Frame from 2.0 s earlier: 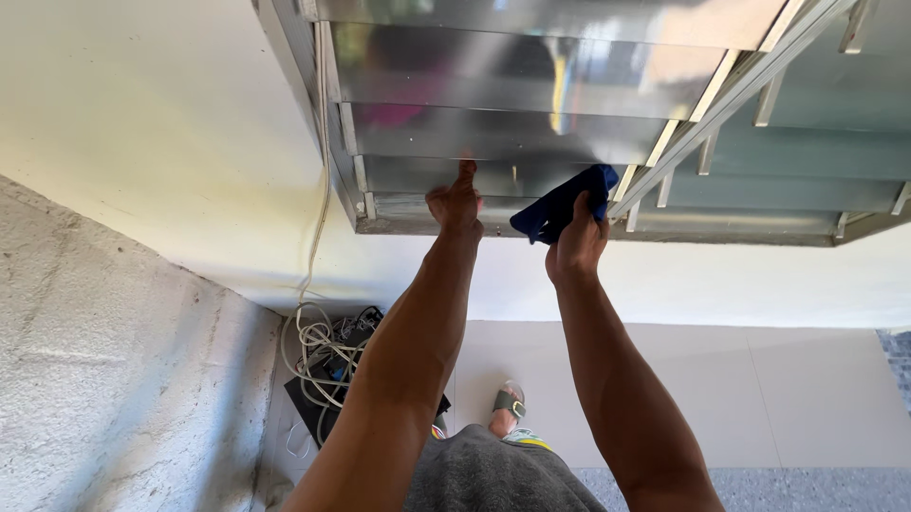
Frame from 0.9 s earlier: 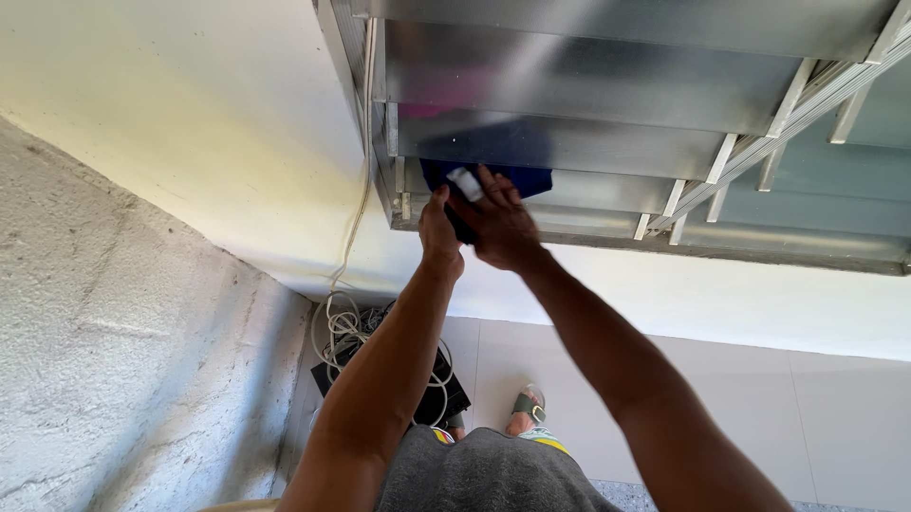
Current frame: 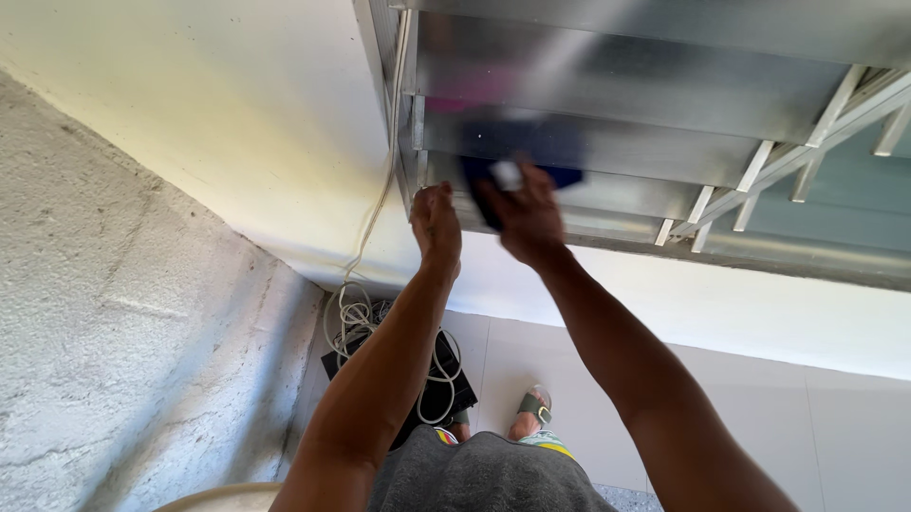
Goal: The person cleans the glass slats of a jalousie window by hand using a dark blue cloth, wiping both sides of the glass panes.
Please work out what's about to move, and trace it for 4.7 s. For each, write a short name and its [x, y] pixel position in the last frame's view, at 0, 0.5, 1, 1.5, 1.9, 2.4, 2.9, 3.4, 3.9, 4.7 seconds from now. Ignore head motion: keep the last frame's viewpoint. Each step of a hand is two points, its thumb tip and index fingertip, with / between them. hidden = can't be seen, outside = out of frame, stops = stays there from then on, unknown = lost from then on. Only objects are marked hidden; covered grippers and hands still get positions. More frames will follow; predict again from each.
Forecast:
dark blue cloth: [515, 174] [648, 235] [584, 159] [622, 147] [590, 214] [487, 188] [570, 225] [456, 208] [638, 228] [384, 168]
left hand: [444, 186]/[446, 186] [500, 151]/[508, 145] [456, 160]/[481, 155] [460, 174]/[474, 167] [474, 281]/[471, 257] [456, 285]/[441, 263] [466, 285]/[457, 255] [453, 306]/[449, 279] [507, 265]/[501, 230] [413, 164]/[371, 146]
right hand: [501, 214]/[482, 180] [714, 251]/[708, 222] [506, 186]/[520, 134] [573, 157]/[576, 105] [600, 252]/[595, 217] [460, 226]/[435, 199] [563, 248]/[544, 229] [452, 238]/[419, 218] [611, 231]/[610, 202] [496, 264]/[485, 207]

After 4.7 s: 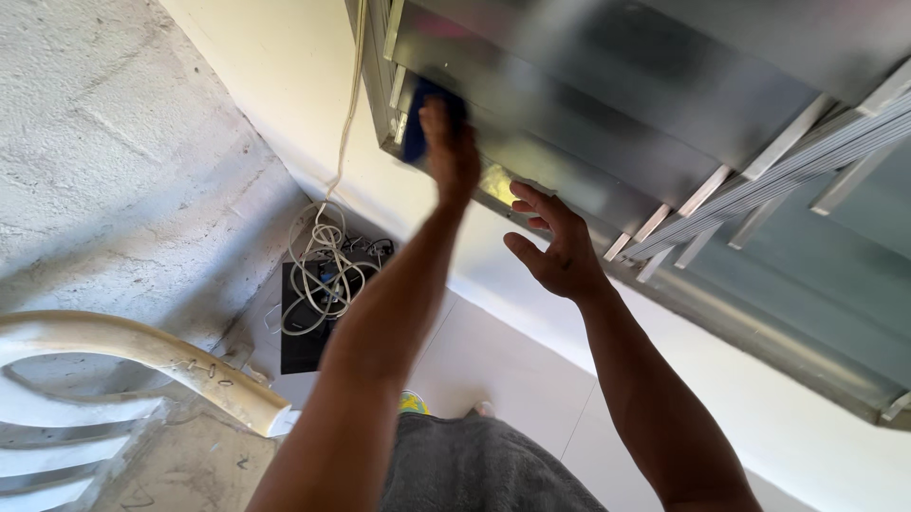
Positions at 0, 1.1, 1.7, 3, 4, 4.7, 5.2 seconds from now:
dark blue cloth: [431, 121] [492, 168] [525, 213] [568, 204] [493, 36] [539, 46] outside
left hand: [459, 128]/[428, 97] [543, 231]/[536, 208] [503, 205]/[503, 193] [606, 217]/[602, 197] [571, 113]/[561, 75] [548, 51]/[550, 12] outside
right hand: [508, 238]/[516, 184] [554, 191]/[544, 155] [555, 204]/[539, 171] [602, 177]/[587, 127] [622, 157]/[601, 109] [602, 140]/[602, 106] [602, 145]/[603, 115]

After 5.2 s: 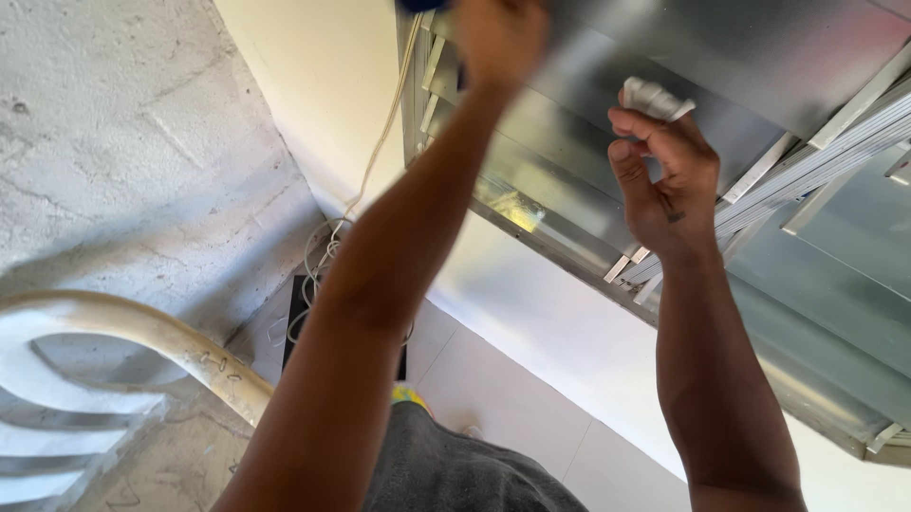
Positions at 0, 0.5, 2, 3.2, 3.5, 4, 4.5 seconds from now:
dark blue cloth: [427, 6] outside [695, 121] outside outside outside outside
left hand: outside/[522, 15] outside [709, 44]/[715, 54] outside outside outside outside
right hand: [610, 136]/[613, 110] [631, 154]/[617, 141] [738, 168]/[720, 134] outside outside [837, 20]/outside outside

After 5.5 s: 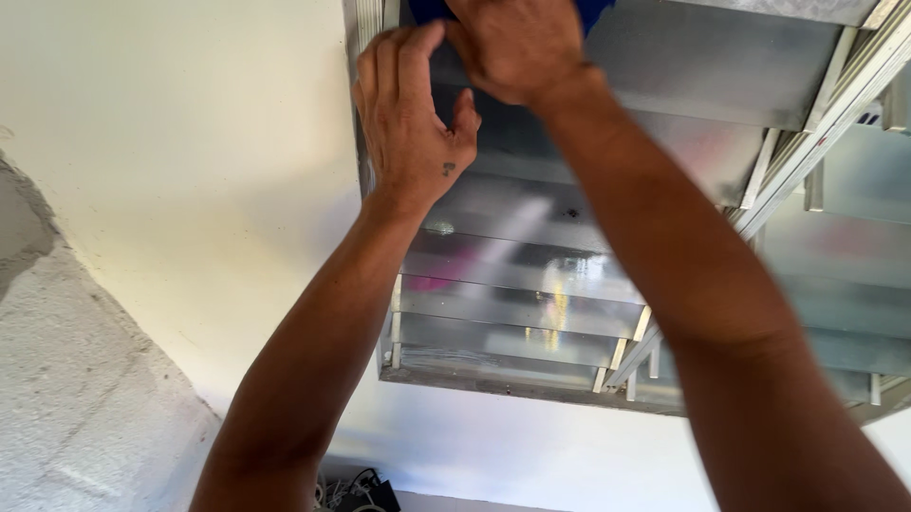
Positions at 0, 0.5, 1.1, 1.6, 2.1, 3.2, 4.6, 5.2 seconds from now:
dark blue cloth: [520, 11] [627, 55] [768, 113] [742, 147] [819, 196] [572, 157] [731, 141] [573, 80]
left hand: [468, 95]/[438, 23] [474, 75]/[521, 2] [483, 33]/[494, 33] [488, 162]/[517, 111] [528, 188]/[549, 171] [502, 139]/[520, 120] unknown

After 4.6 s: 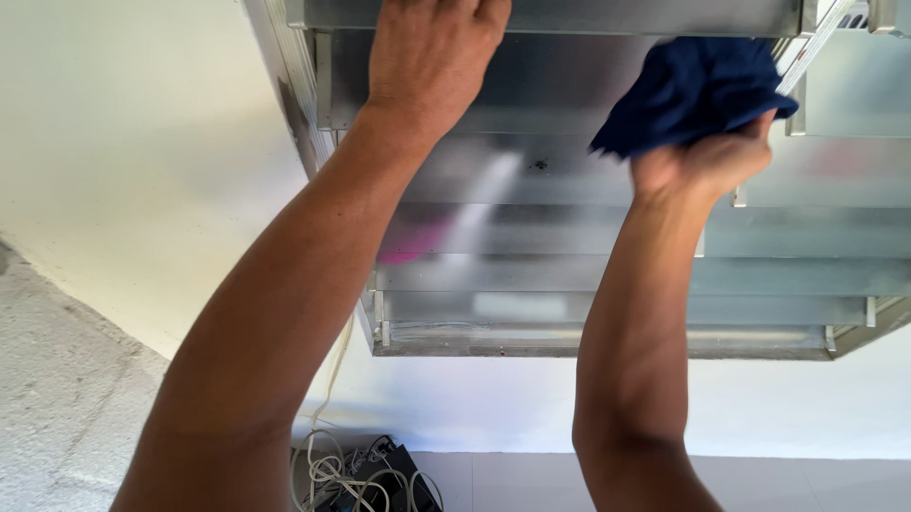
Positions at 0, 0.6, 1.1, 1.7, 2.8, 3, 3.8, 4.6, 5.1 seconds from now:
dark blue cloth: [695, 97] [524, 44] [536, 81] [657, 164] [599, 266] [634, 235] [666, 201] [638, 208] [583, 280]
right hand: [782, 86]/[745, 84] [691, 41]/outside [609, 59]/[580, 30] [713, 165]/[697, 129] [648, 278]/[629, 235] [695, 245]/[673, 198] [702, 202]/[684, 162] [625, 223]/[621, 209] [607, 284]/[594, 255]

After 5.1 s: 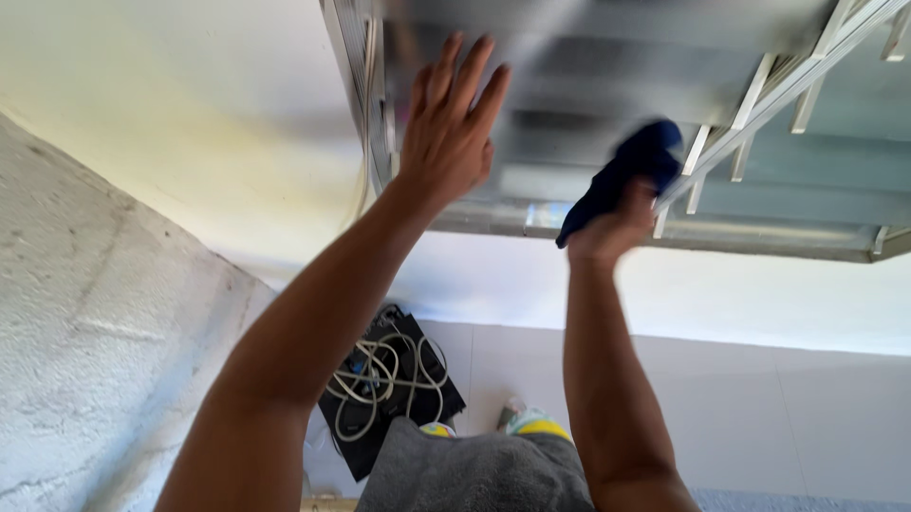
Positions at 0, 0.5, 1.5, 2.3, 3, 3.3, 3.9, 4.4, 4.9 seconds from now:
dark blue cloth: [626, 174] [546, 114] [625, 100] [662, 208] [660, 185] [472, 145] [517, 179] [621, 239] [628, 219]
left hand: [482, 135]/[502, 74] [515, 137]/[527, 72] [503, 179]/[499, 143] [528, 142]/[524, 158] [522, 144]/[516, 177] [510, 153]/[494, 161] [520, 162]/[511, 163] [494, 157]/[504, 177] [491, 196]/[491, 208]
right hand: [654, 177]/[644, 146] [585, 110]/[555, 80] [683, 74]/[650, 47] [716, 240]/[691, 201] [684, 186]/[681, 155] [522, 137]/[490, 135] [562, 169]/[522, 155] [652, 242]/[634, 220] [649, 197]/[629, 177]

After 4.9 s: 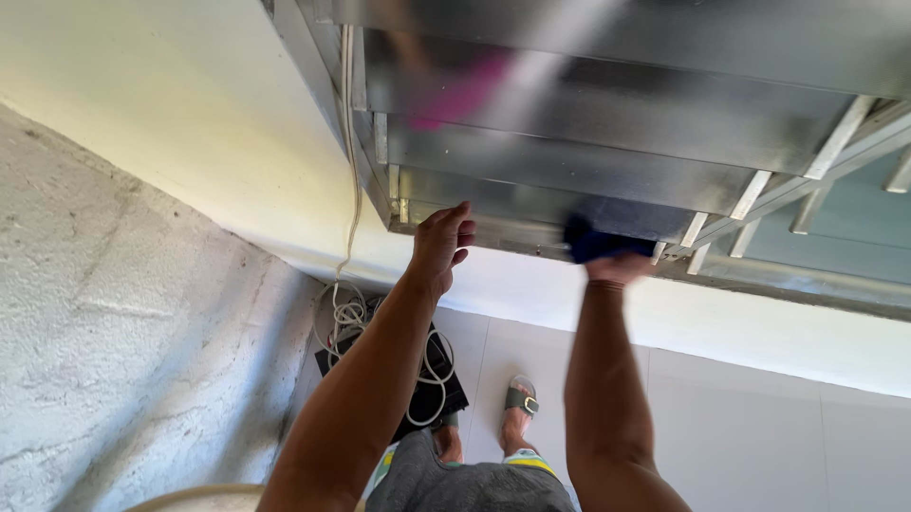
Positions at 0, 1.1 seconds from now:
left hand: [467, 204]/[467, 215] [512, 211]/[518, 221]
right hand: [637, 218]/[619, 195] [654, 231]/[632, 200]

